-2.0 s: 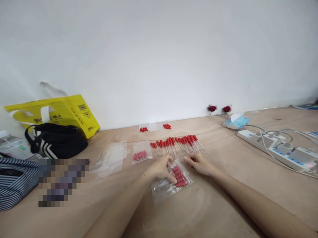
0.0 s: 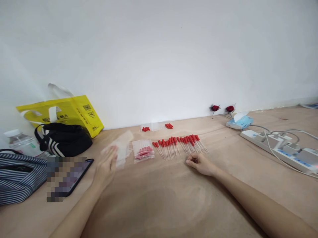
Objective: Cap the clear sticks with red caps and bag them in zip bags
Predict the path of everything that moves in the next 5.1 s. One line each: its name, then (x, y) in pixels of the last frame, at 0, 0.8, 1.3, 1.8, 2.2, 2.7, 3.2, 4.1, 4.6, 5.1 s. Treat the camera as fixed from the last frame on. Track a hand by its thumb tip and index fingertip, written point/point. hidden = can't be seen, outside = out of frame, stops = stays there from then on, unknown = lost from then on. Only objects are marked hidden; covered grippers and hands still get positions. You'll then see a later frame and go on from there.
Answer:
clear zip bag: (118, 145) (167, 183) (172, 186) (167, 180) (167, 177) (166, 179) (166, 180) (167, 177) (170, 178) (169, 179)
red-capped clear stick: hidden hidden hidden hidden hidden hidden (191, 146) (187, 158) (180, 166) (172, 183)
left hand: (117, 157)/(121, 149) (163, 193)/(161, 175) (169, 200)/(167, 173) unknown
right hand: (186, 162)/(188, 165) (181, 206)/(178, 203) (177, 176)/(182, 173) (178, 191)/(179, 184) (186, 202)/(172, 185) (186, 142)/(188, 139) (187, 140)/(188, 140) (190, 152)/(194, 152) (183, 163)/(187, 162) (181, 182)/(182, 186)

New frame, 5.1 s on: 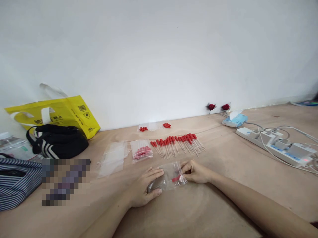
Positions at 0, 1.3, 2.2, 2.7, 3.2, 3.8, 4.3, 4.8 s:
red-capped clear stick: hidden (178, 140) (178, 166) (171, 174) stops
red-capped clear stick: hidden hidden hidden hidden (179, 144) (193, 153) (190, 155) (171, 170)
left hand: (160, 192)/(165, 173) (158, 193)/(164, 180) (157, 189)/(163, 171) (157, 190)/(164, 178) (157, 188)/(165, 178) (158, 190)/(164, 175) stops
right hand: (179, 180)/(180, 184) (178, 134)/(178, 133) (181, 165)/(183, 163) (186, 150)/(185, 151) (177, 141)/(178, 143) (192, 146)/(197, 136) (192, 150)/(195, 150) (180, 166)/(179, 167)

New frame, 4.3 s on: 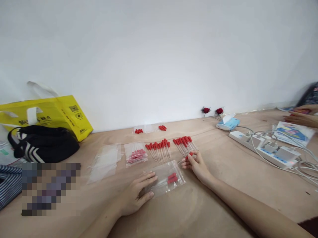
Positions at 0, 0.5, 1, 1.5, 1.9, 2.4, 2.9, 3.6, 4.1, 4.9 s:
red-capped clear stick: (185, 159) (167, 174) stops
red-capped clear stick: hidden hidden hidden hidden (190, 144) (189, 141) (189, 153) (177, 165) (168, 173) (164, 173)
right hand: (188, 153)/(190, 154) (175, 170)/(174, 170) (173, 174)/(171, 178) (185, 145)/(185, 144) (186, 138)/(187, 138) (188, 134)/(188, 135) (193, 147)/(193, 145) (182, 156)/(183, 156) (174, 168)/(174, 169) (185, 144)/(187, 147)

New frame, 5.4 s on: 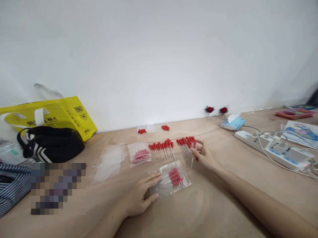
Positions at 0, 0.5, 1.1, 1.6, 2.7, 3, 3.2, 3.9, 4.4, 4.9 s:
clear zip bag: (170, 178) (170, 178) (169, 179) (169, 180) (167, 187) (147, 180) (129, 158) (135, 152) stops
clear zip bag: (110, 163) (110, 163) (110, 163) (110, 163) (110, 163) (110, 163) (110, 162) (111, 160) (112, 159) (135, 168)
red-capped clear stick: (193, 153) (186, 158) (174, 166) (170, 172) hidden hidden hidden hidden hidden hidden
left hand: (157, 195)/(163, 177) (157, 195)/(164, 178) (156, 195)/(162, 173) (156, 195)/(162, 174) (173, 181)/(168, 173) (155, 170)/(151, 161) (135, 152)/(131, 147) (129, 154)/(134, 148) (113, 160)/(114, 158) (137, 176)/(145, 166)
right hand: (192, 147)/(194, 141) (188, 152)/(191, 152) (179, 163)/(177, 161) (175, 168)/(173, 172) (174, 166)/(177, 167) (178, 160)/(179, 161) (177, 161)/(178, 161) (177, 164)/(178, 161) (177, 166)/(177, 162) (177, 166)/(178, 166)

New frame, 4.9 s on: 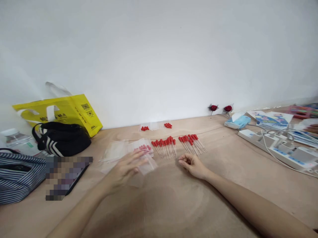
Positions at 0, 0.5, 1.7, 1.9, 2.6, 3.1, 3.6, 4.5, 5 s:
clear zip bag: (138, 163) (168, 177) (169, 178) (170, 177) (171, 176) stops
red-capped clear stick: hidden hidden hidden hidden (192, 144) (194, 148) (194, 155) (172, 179) (172, 179)
left hand: (139, 169)/(147, 161) (163, 185)/(168, 169) (167, 191)/(168, 170) (164, 187)/(167, 169) unknown
right hand: (178, 162)/(179, 162) (181, 166)/(182, 168) (190, 202)/(177, 188) (189, 194)/(178, 183) (193, 149)/(192, 144) (192, 149)/(192, 137) (193, 150)/(197, 144) (178, 177)/(185, 176) (188, 149)/(188, 150)

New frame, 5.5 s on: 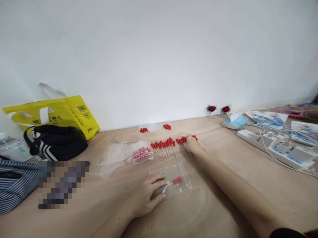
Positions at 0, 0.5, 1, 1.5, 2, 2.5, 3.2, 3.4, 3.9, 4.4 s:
red-capped clear stick: (190, 143) (195, 154) (183, 165) (175, 174) (173, 178) stops
red-capped clear stick: hidden hidden hidden hidden hidden (182, 146) (199, 154) (195, 156) (191, 160) (178, 171)
left hand: (164, 196)/(169, 183) (164, 194)/(170, 180) (165, 196)/(169, 174) (165, 195)/(168, 173) (165, 195)/(170, 178) (165, 196)/(170, 180) (164, 188)/(170, 178) (164, 193)/(170, 179) (164, 192)/(170, 175) (165, 192)/(169, 174)
right hand: (185, 143)/(186, 140) (193, 149)/(196, 140) (190, 158)/(190, 157) (180, 172)/(182, 172) (186, 154)/(186, 157) (179, 142)/(180, 143) (197, 152)/(203, 145) (193, 152)/(197, 150) (192, 156)/(193, 155) (183, 166)/(185, 167)

